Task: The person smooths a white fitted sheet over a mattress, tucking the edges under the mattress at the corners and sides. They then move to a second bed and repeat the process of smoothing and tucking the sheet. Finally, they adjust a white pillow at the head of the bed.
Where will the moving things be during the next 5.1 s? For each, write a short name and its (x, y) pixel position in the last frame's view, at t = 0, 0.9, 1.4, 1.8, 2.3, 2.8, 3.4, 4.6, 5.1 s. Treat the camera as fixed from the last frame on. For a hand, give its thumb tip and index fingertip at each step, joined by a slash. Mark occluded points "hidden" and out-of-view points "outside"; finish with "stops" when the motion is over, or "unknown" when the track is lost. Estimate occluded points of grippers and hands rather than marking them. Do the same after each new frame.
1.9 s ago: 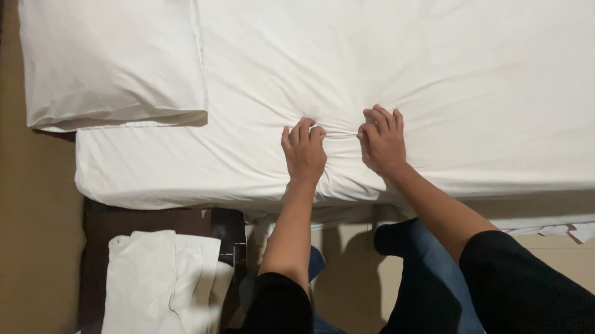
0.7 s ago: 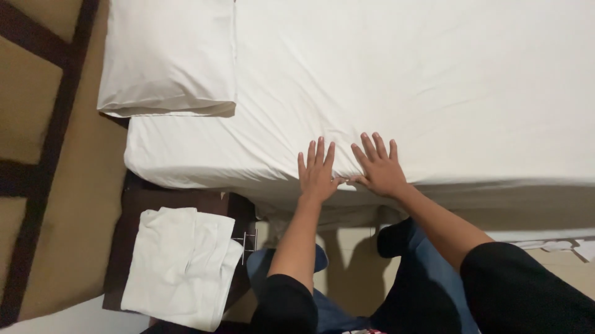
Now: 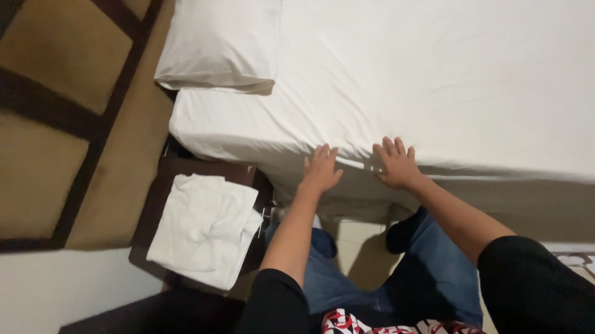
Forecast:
white fitted sheet: (404, 111) (344, 112) (337, 110) (338, 110) (356, 117) (369, 119) (399, 112) (395, 106) (395, 109)
left hand: (340, 172)/(335, 148) (258, 164)/(259, 149) (257, 148)/(258, 144) (262, 153)/(260, 147) (302, 157)/(305, 154) (318, 155)/(312, 149) (370, 152)/(365, 124) (366, 149)/(362, 122) (364, 147)/(361, 120)
right hand: (377, 176)/(375, 144) (299, 155)/(294, 144) (299, 146)/(299, 144) (298, 148)/(300, 146) (321, 164)/(326, 155) (336, 158)/(340, 150) (388, 150)/(397, 126) (382, 148)/(391, 124) (381, 147)/(389, 123)

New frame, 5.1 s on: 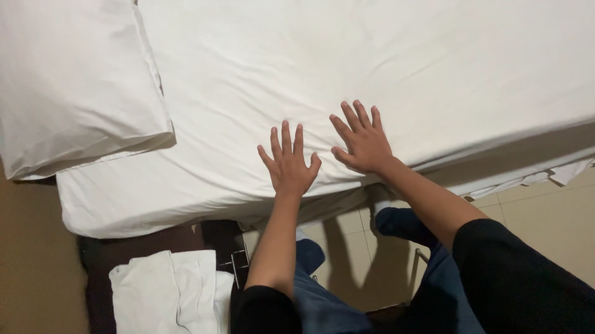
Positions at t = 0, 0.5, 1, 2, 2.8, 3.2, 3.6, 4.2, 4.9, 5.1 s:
white fitted sheet: (335, 97) (351, 101) (395, 102) (484, 92) (504, 86) (489, 80) (485, 75) (470, 81) (399, 86) (394, 85)
left hand: (315, 155)/(299, 125) (327, 164)/(323, 142) (350, 172)/(347, 170) (424, 175)/(423, 162) (465, 172)/(466, 159) (473, 164)/(475, 161) (476, 164)/(479, 161) (402, 146)/(393, 129) (364, 154)/(352, 122) (364, 158)/(352, 124)
right hand: (334, 149)/(333, 116) (372, 171)/(373, 150) (389, 161)/(390, 156) (484, 170)/(482, 154) (496, 162)/(494, 157) (519, 154)/(521, 151) (526, 149)/(522, 149) (483, 148)/(491, 139) (399, 149)/(402, 117) (399, 148)/(402, 118)

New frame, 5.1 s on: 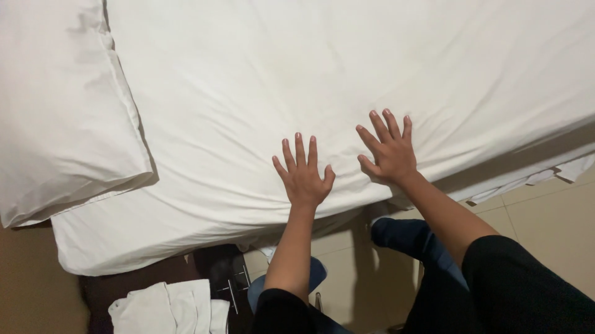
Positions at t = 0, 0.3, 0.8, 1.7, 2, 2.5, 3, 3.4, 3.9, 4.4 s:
white fitted sheet: (325, 107) (326, 104) (334, 95) (335, 98) (335, 93) (344, 90) (381, 57) stops
left hand: (328, 168)/(313, 138) (331, 169)/(314, 137) (341, 191)/(312, 135) (333, 189)/(313, 137) (334, 187)/(314, 137) (328, 185)/(315, 139) (339, 190)/(313, 155) (375, 141)/(335, 97) (384, 111)/(327, 60) (380, 68)/(325, 4)
right hand: (359, 156)/(359, 128) (359, 158)/(359, 127) (355, 185)/(351, 127) (366, 179)/(351, 129) (373, 178)/(352, 132) (373, 175)/(352, 133) (379, 168)/(374, 129) (459, 107)/(460, 50) (511, 76)/(498, 1) (509, 31)/outside

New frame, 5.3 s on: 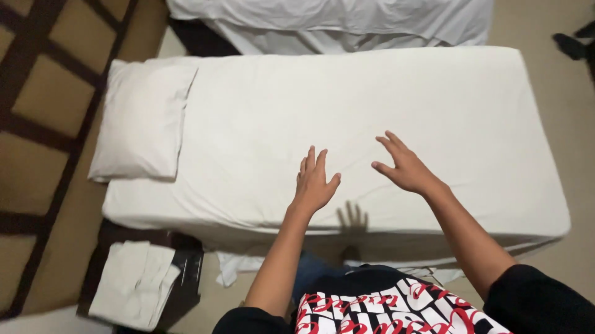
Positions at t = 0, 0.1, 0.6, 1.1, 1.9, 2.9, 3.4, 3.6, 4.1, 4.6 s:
left hand: (338, 177)/(324, 150) (335, 183)/(320, 157) (337, 204)/(320, 175) (383, 222)/(367, 190) (510, 235)/(487, 202) outside outside outside outside outside
right hand: (373, 165)/(378, 137) (370, 169)/(375, 141) (383, 190)/(386, 159) (440, 211)/(446, 180) (572, 218)/(566, 182) outside outside outside outside outside

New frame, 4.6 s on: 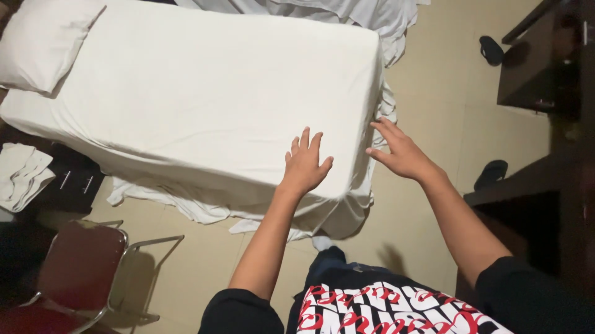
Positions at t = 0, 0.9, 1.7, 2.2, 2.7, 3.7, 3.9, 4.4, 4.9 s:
left hand: (331, 161)/(319, 133) (398, 92)/(382, 70) (390, 48)/(376, 27) (389, 25)/(373, 7) outside outside outside outside outside
right hand: (367, 152)/(373, 124) (438, 74)/(434, 49) (427, 30)/(426, 8) (425, 6)/outside outside outside outside outside outside

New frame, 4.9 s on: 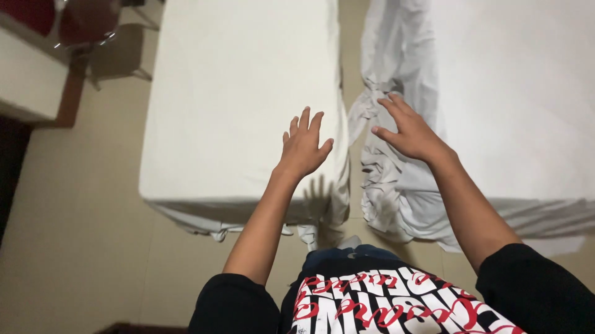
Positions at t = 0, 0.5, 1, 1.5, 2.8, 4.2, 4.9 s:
left hand: (330, 143)/(320, 114) (283, 197)/(262, 169) (281, 243)/(251, 220) (328, 253)/(292, 237) outside outside/(575, 176) outside
right hand: (374, 131)/(381, 99) (316, 178)/(312, 143) (309, 213)/(296, 176) (350, 219)/(325, 185) (439, 318)/(398, 286) outside outside

